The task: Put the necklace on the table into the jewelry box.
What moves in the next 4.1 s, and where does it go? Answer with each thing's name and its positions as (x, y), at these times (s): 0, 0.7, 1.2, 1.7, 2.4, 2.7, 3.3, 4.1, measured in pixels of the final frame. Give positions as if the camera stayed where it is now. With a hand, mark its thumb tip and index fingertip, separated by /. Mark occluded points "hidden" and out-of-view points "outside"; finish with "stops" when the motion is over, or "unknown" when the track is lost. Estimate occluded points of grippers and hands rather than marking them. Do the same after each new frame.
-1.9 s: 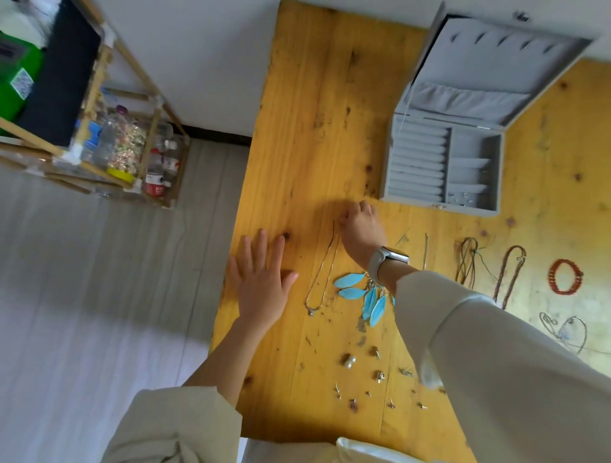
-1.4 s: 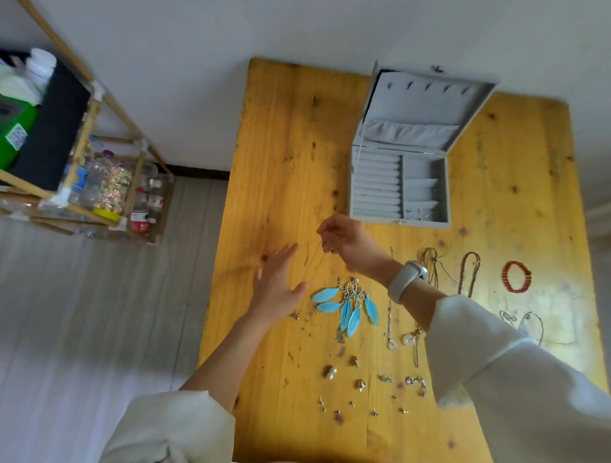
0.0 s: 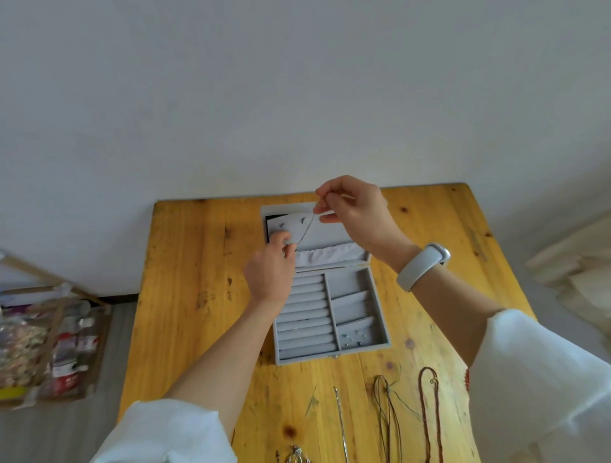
thin silver necklace with small pendant: (305, 230) (289, 241) (292, 243) (286, 240) (288, 229) (284, 235) stops
blue feather earring: (299, 455) (299, 455) (299, 455) (299, 455) (299, 455) (299, 455) (299, 455) outside
left hand: (292, 242)/(288, 236) (273, 222)/(266, 201) (291, 239)/(290, 224) (274, 229)/(273, 231) (274, 221)/(271, 230) (278, 225)/(254, 225) (269, 280)/(248, 256) outside/(267, 439)
right hand: (334, 197)/(318, 195) (294, 225)/(289, 221) (295, 229)/(284, 228) (295, 242)/(289, 239) (300, 214)/(306, 220) (313, 229)/(317, 224) (312, 315)/(301, 305) (309, 455)/(308, 445)

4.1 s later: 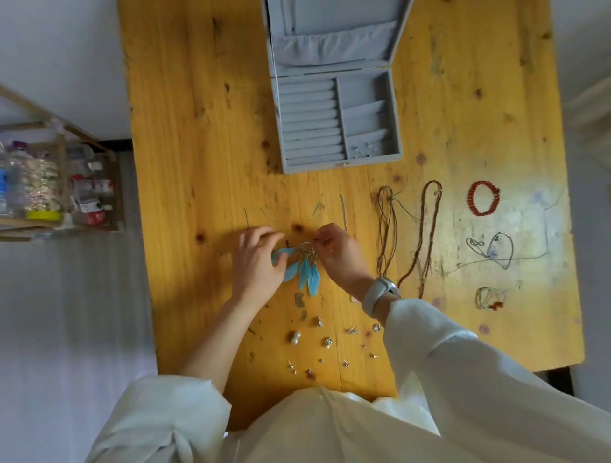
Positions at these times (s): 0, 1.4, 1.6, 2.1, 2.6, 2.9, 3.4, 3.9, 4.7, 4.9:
blue feather earring: (308, 269) (339, 64) (328, 24) (319, 19) (314, 22) (309, 32) (322, 6) (315, 27) (328, 21) (332, 19)
blue feather earring: (285, 260) (270, 73) outside outside outside outside outside outside hidden hidden
left hand: (281, 251)/(278, 233) (262, 67)/(266, 53) (244, 2)/(255, 1) outside outside outside outside outside (303, 67)/(303, 65) (300, 73)/(302, 70)
right hand: (315, 241)/(315, 236) (354, 40)/(346, 36) outside outside outside outside (317, 9)/outside (320, 23)/(322, 8) (338, 24)/(343, 14) (342, 17)/(343, 15)

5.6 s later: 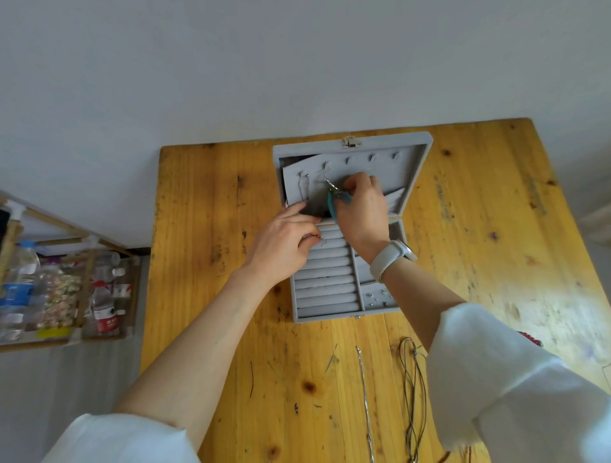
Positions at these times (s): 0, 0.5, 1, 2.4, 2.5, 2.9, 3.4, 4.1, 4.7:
blue feather earring: hidden hidden hidden (301, 268) (304, 263) (303, 264) (350, 196) (354, 185) (352, 188)
left hand: (315, 234)/(318, 233) (315, 233)/(318, 233) (314, 236)/(317, 233) (310, 235)/(316, 228) (310, 240)/(317, 234) (310, 239)/(320, 235) (307, 203)/(303, 185) (334, 177)/(261, 137) (316, 186)/(267, 148)
right hand: (341, 194)/(346, 182) (356, 210)/(342, 196) (351, 218)/(328, 201) (326, 229)/(322, 231) (319, 232)/(318, 238) (316, 241)/(320, 236) (366, 176)/(360, 174) (366, 160)/(359, 156) (361, 162)/(353, 156)

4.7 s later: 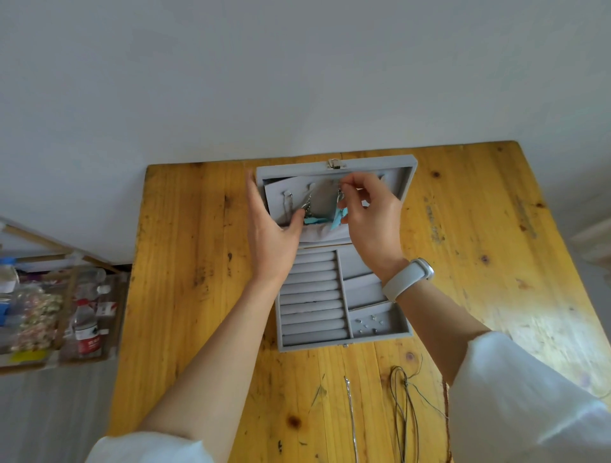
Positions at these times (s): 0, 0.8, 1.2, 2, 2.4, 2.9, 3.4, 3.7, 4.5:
blue feather earring: (339, 212) (335, 209) (336, 206) (342, 206) (330, 219) (324, 212) (320, 213) (313, 217) (320, 206)
left hand: (302, 209)/(252, 170) (312, 223)/(248, 189) (300, 230)/(242, 203) (287, 258)/(287, 240) (291, 258)/(292, 241) (291, 256)/(293, 242) (290, 262)/(294, 247) (290, 262)/(295, 247) (287, 267)/(294, 246)
right hand: (347, 186)/(339, 181) (369, 188)/(366, 186) (362, 188)/(358, 186) (358, 192)/(355, 191) (344, 188)/(339, 187) (338, 181)/(333, 180) (331, 183)/(325, 179) (323, 182)/(319, 178) (315, 199)/(319, 189)

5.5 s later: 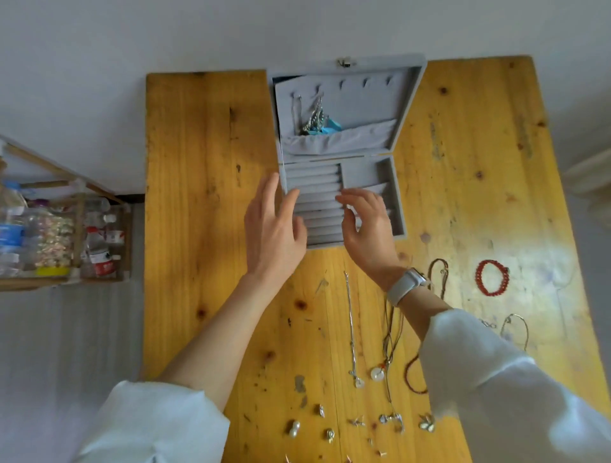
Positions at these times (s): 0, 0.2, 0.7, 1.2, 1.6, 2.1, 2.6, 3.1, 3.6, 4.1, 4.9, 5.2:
silver chain necklace with clear pendant: (352, 330) (352, 330) (351, 344) (351, 335) (377, 314) (377, 309) (400, 232) (395, 58) (389, 90) (361, 105) (345, 87) (345, 84)
left hand: (297, 218)/(293, 192) (297, 305)/(291, 282) (302, 345)/(290, 306) (360, 365)/(361, 338) (364, 359)/(376, 361) (340, 357)/(354, 365) (363, 283)/(368, 280) (361, 102)/(364, 96) (352, 115)/(345, 96) (351, 103)/(350, 83) (328, 77)/(329, 84) (328, 77)/(332, 95)
right hand: (350, 210)/(338, 198) (358, 286)/(353, 277) (357, 297)/(355, 289) (360, 349)/(357, 366) (420, 328)/(425, 330) (443, 325)/(440, 315) (514, 215)/(488, 201) outside (416, 40)/(402, 32) (368, 80)/(372, 61) (370, 75)/(366, 88) (370, 72)/(366, 90)

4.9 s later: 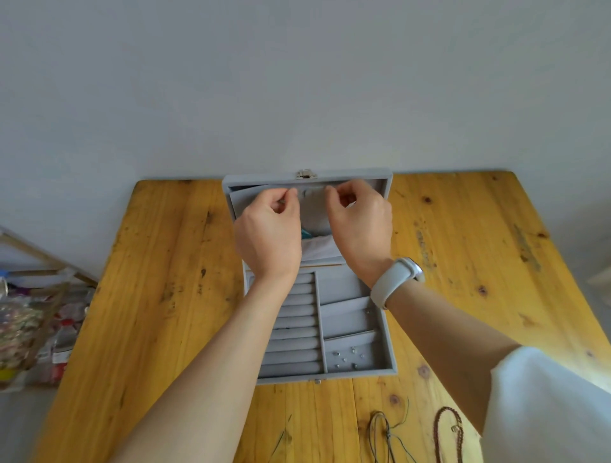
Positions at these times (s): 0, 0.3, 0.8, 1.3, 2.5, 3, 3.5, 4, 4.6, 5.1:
dark red beaded necklace: (448, 434) (448, 434) (448, 434) (448, 434) (380, 199) (351, 190) (346, 168) (348, 216) (347, 218) (346, 184)
left hand: (287, 185)/(290, 191) (289, 184)/(295, 201) (303, 230)/(298, 229) (328, 397)/(329, 387) (342, 242)/(340, 213) (332, 273)/(331, 251) (342, 261)/(340, 240) (339, 261)/(337, 237) (334, 199)/(337, 197) (341, 179)/(339, 190)
right hand: (332, 183)/(330, 196) (333, 181)/(333, 197) (328, 225)/(330, 223) (415, 403)/(405, 389) (460, 157)/(438, 155) (417, 81)/(393, 78) (418, 53)/(397, 43) (385, 170)/(367, 158) (382, 214)/(372, 205) (382, 178)/(384, 191)

